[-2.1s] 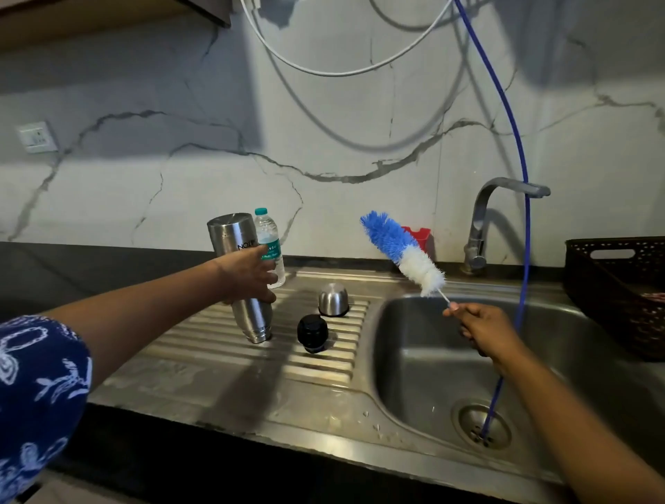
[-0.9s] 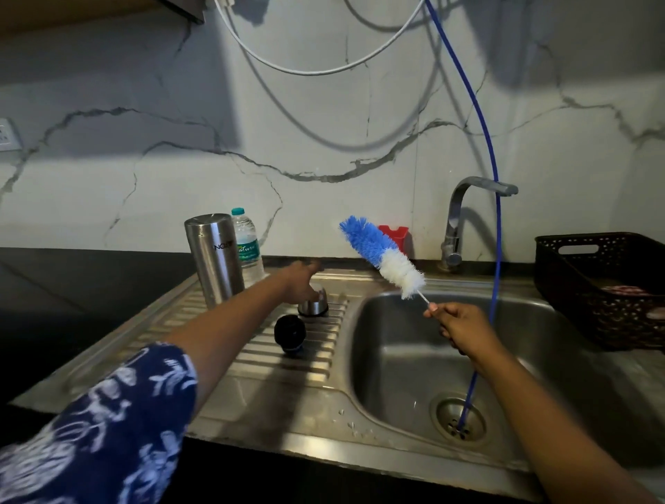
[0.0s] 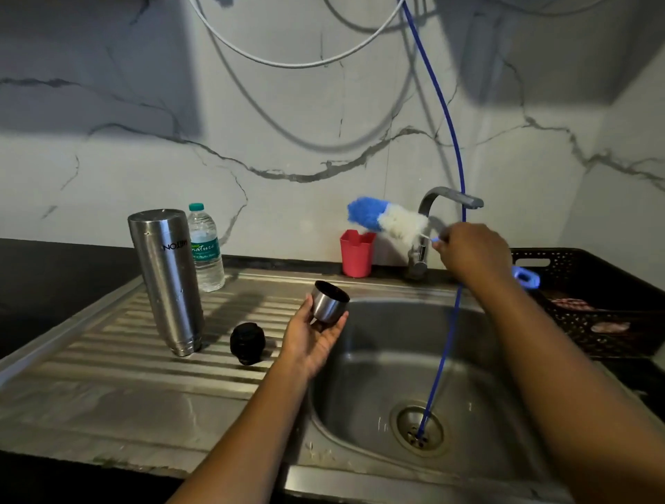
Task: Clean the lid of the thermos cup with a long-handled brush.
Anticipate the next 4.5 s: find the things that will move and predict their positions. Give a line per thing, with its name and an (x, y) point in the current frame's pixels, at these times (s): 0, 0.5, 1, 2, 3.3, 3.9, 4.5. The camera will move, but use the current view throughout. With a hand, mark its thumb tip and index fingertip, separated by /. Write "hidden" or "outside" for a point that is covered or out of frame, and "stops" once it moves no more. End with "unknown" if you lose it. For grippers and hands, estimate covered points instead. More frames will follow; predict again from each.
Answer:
blue and white bottle brush: (414, 229) (368, 207) (374, 190) (435, 255) (404, 291) (416, 292) (413, 293)
left hand: (314, 294)/(332, 298) (313, 294)/(329, 296) (310, 293)/(328, 297) (314, 287)/(340, 295) (314, 285)/(321, 289) (332, 287)/(334, 297) (328, 289)/(333, 298)
right hand: (440, 240)/(444, 237) (380, 165)/(381, 159) (396, 145)/(399, 136) (498, 238)/(487, 232) (465, 298)/(460, 283) (475, 302)/(476, 288) (475, 292)/(469, 279)

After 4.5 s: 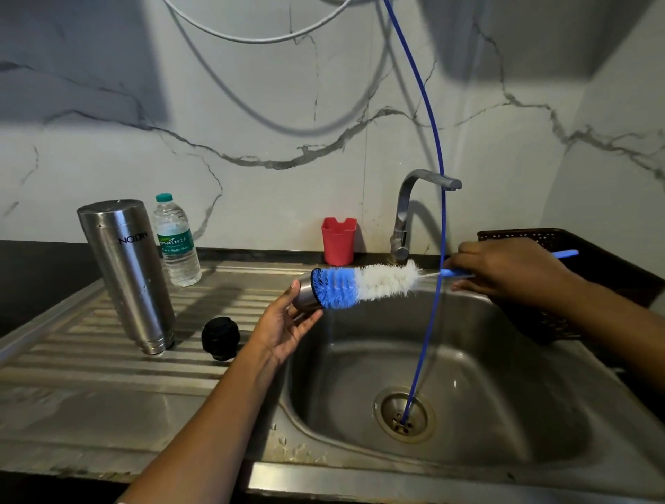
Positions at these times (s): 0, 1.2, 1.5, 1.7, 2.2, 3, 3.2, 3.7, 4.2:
blue and white bottle brush: (391, 280) (390, 279) (412, 289) (434, 291) (465, 264) (432, 291) (417, 298) (427, 294) (442, 300)
small steel thermos cup: (308, 291) (307, 293) (323, 294) (332, 296) (315, 287) (315, 282) (318, 298) (311, 280) (314, 285)
left hand: (303, 279)/(310, 287) (301, 283)/(312, 289) (327, 289)/(321, 287) (331, 304)/(329, 280) (307, 286)/(313, 284) (310, 278)/(321, 283) (315, 282)/(323, 285) (296, 278)/(315, 280) (299, 275)/(328, 282)
right hand: (453, 275)/(448, 263) (447, 276)/(454, 268) (471, 286)/(474, 310) (500, 288)/(502, 315) (530, 280)/(510, 286) (485, 318)/(467, 306) (467, 324)/(448, 302) (477, 320)/(464, 305) (490, 324)/(476, 305)

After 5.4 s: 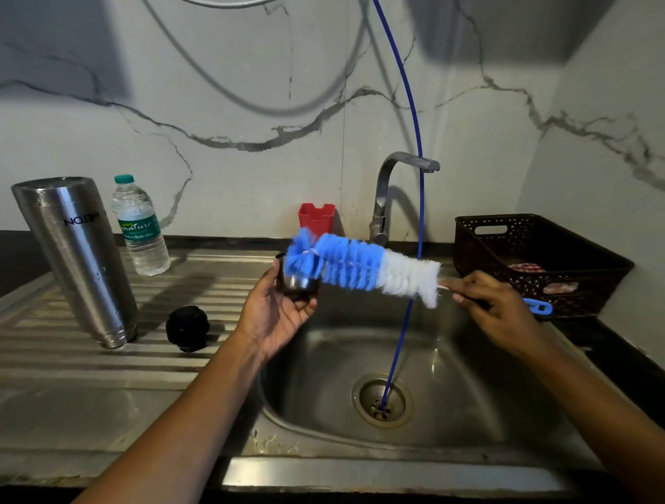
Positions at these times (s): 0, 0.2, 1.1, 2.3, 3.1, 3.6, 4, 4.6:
blue and white bottle brush: (409, 277) (413, 278) (422, 280) (421, 278) (425, 283) (434, 277) stops
left hand: (280, 262)/(307, 266) (284, 258)/(309, 262) (277, 260)/(306, 266) (281, 261)/(312, 266) (283, 254)/(313, 265) (283, 263)/(318, 273) (277, 258)/(316, 268) (289, 271)/(291, 265)
right hand: (454, 296)/(441, 280) (454, 296)/(445, 280) (462, 295)/(454, 285) (459, 295)/(453, 285) (464, 295)/(457, 284) (475, 294)/(465, 277) (475, 297)/(466, 279) (487, 296)/(475, 282)

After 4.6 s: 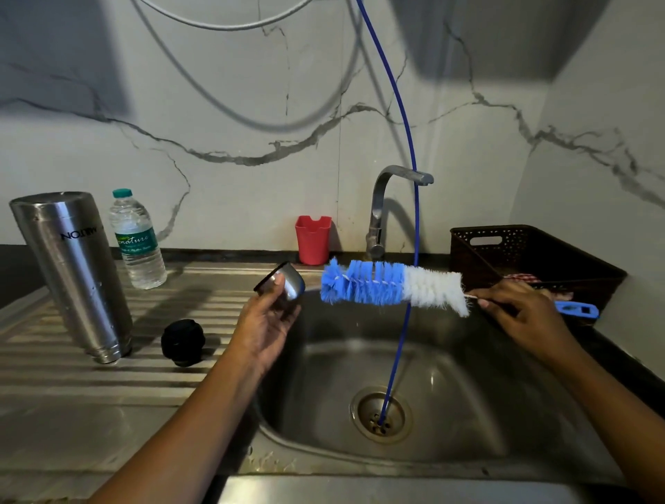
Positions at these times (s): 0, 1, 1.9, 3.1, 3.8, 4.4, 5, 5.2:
blue and white bottle brush: (434, 290) (419, 279) (421, 294) (429, 287) (417, 311) (445, 312) (392, 252) (384, 249)
small steel thermos cup: (283, 284) (309, 293) (290, 280) (303, 303) (313, 311) (310, 311) (330, 308) (329, 272)
left hand: (285, 283)/(288, 277) (321, 299)/(312, 283) (299, 288)/(290, 269) (321, 329)/(308, 287) (333, 340)/(328, 283) (330, 334)/(306, 291) (341, 324)/(330, 289) (339, 290)/(332, 272)
right hand: (484, 307)/(471, 293) (457, 296)/(447, 284) (469, 305)/(457, 294) (486, 295)/(474, 285) (465, 317)/(452, 319) (489, 319)/(482, 336) (425, 280)/(409, 288) (408, 287)/(391, 292)

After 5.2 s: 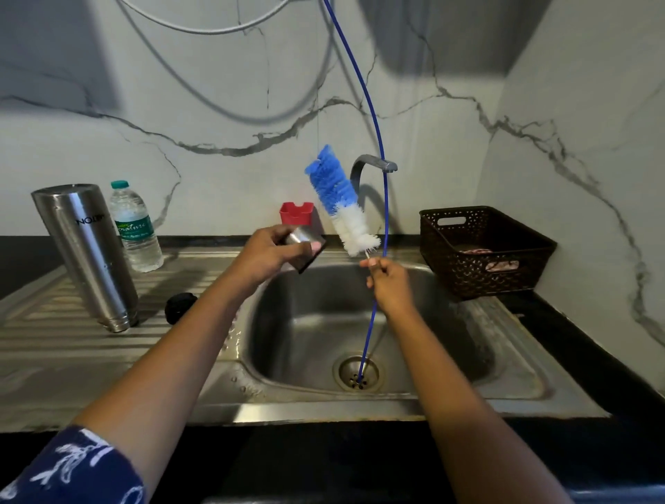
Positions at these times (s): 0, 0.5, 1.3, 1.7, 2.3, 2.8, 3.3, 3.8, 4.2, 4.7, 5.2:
blue and white bottle brush: (353, 228) (344, 244) (316, 257) (319, 260) (332, 245) (335, 174) (300, 179) (316, 143) (364, 206) (377, 252) (370, 253)
small steel thermos cup: (304, 247) (300, 276) (107, 334) (112, 339) (102, 346) stops
black thermos stopper lid: (180, 308) (180, 308) (180, 308) (180, 308) (221, 281) (250, 271) (255, 267) (255, 268) (269, 261) (275, 261) (268, 261)
left hand: (314, 263)/(309, 248) (302, 303)/(305, 272) (127, 344)/(113, 307) (128, 365)/(110, 320) (234, 273)/(223, 270) (236, 261)/(260, 265) (243, 262)/(259, 266) (247, 263)/(258, 264) (258, 256)/(274, 259) (266, 254)/(283, 259) (271, 260)/(267, 261)
right hand: (373, 259)/(360, 264) (368, 273)/(357, 274) (342, 283)/(332, 286) (345, 283)/(335, 287) (350, 275)/(347, 275) (359, 181)/(361, 175) (308, 143)/(305, 131) (339, 104)/(341, 101) (402, 211)/(393, 204) (421, 268)/(412, 257) (417, 265)/(407, 256)

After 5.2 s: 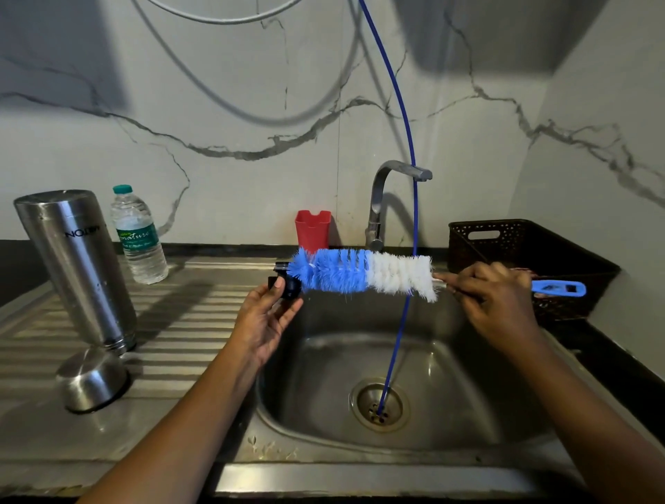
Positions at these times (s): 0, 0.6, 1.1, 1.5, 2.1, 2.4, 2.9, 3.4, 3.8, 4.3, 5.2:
blue and white bottle brush: (402, 275) (416, 282) (416, 278) (422, 275) (423, 277) (422, 280) (422, 280) (420, 281) (422, 279) (425, 281) (390, 281)
black thermos stopper lid: (285, 282) (297, 289) (292, 274) (295, 283) (298, 284) (297, 292) (298, 286) (298, 281) (299, 282) (304, 284) (284, 283)
left hand: (289, 283)/(283, 281) (284, 280)/(299, 281) (289, 283)/(288, 278) (279, 277)/(305, 282) (287, 279)/(314, 285) (283, 271)/(321, 286) (283, 276)/(312, 285) (291, 281)/(309, 282) (300, 280)/(311, 282) (295, 281)/(309, 278) (284, 277)/(279, 281)
right hand: (459, 292)/(445, 280) (474, 291)/(455, 279) (464, 292)/(450, 280) (484, 286)/(463, 273) (483, 284)/(461, 275) (482, 287)/(460, 274) (480, 290)/(459, 277) (478, 292)/(457, 278) (479, 290)/(459, 275) (479, 296)/(459, 281) (437, 306)/(418, 287)

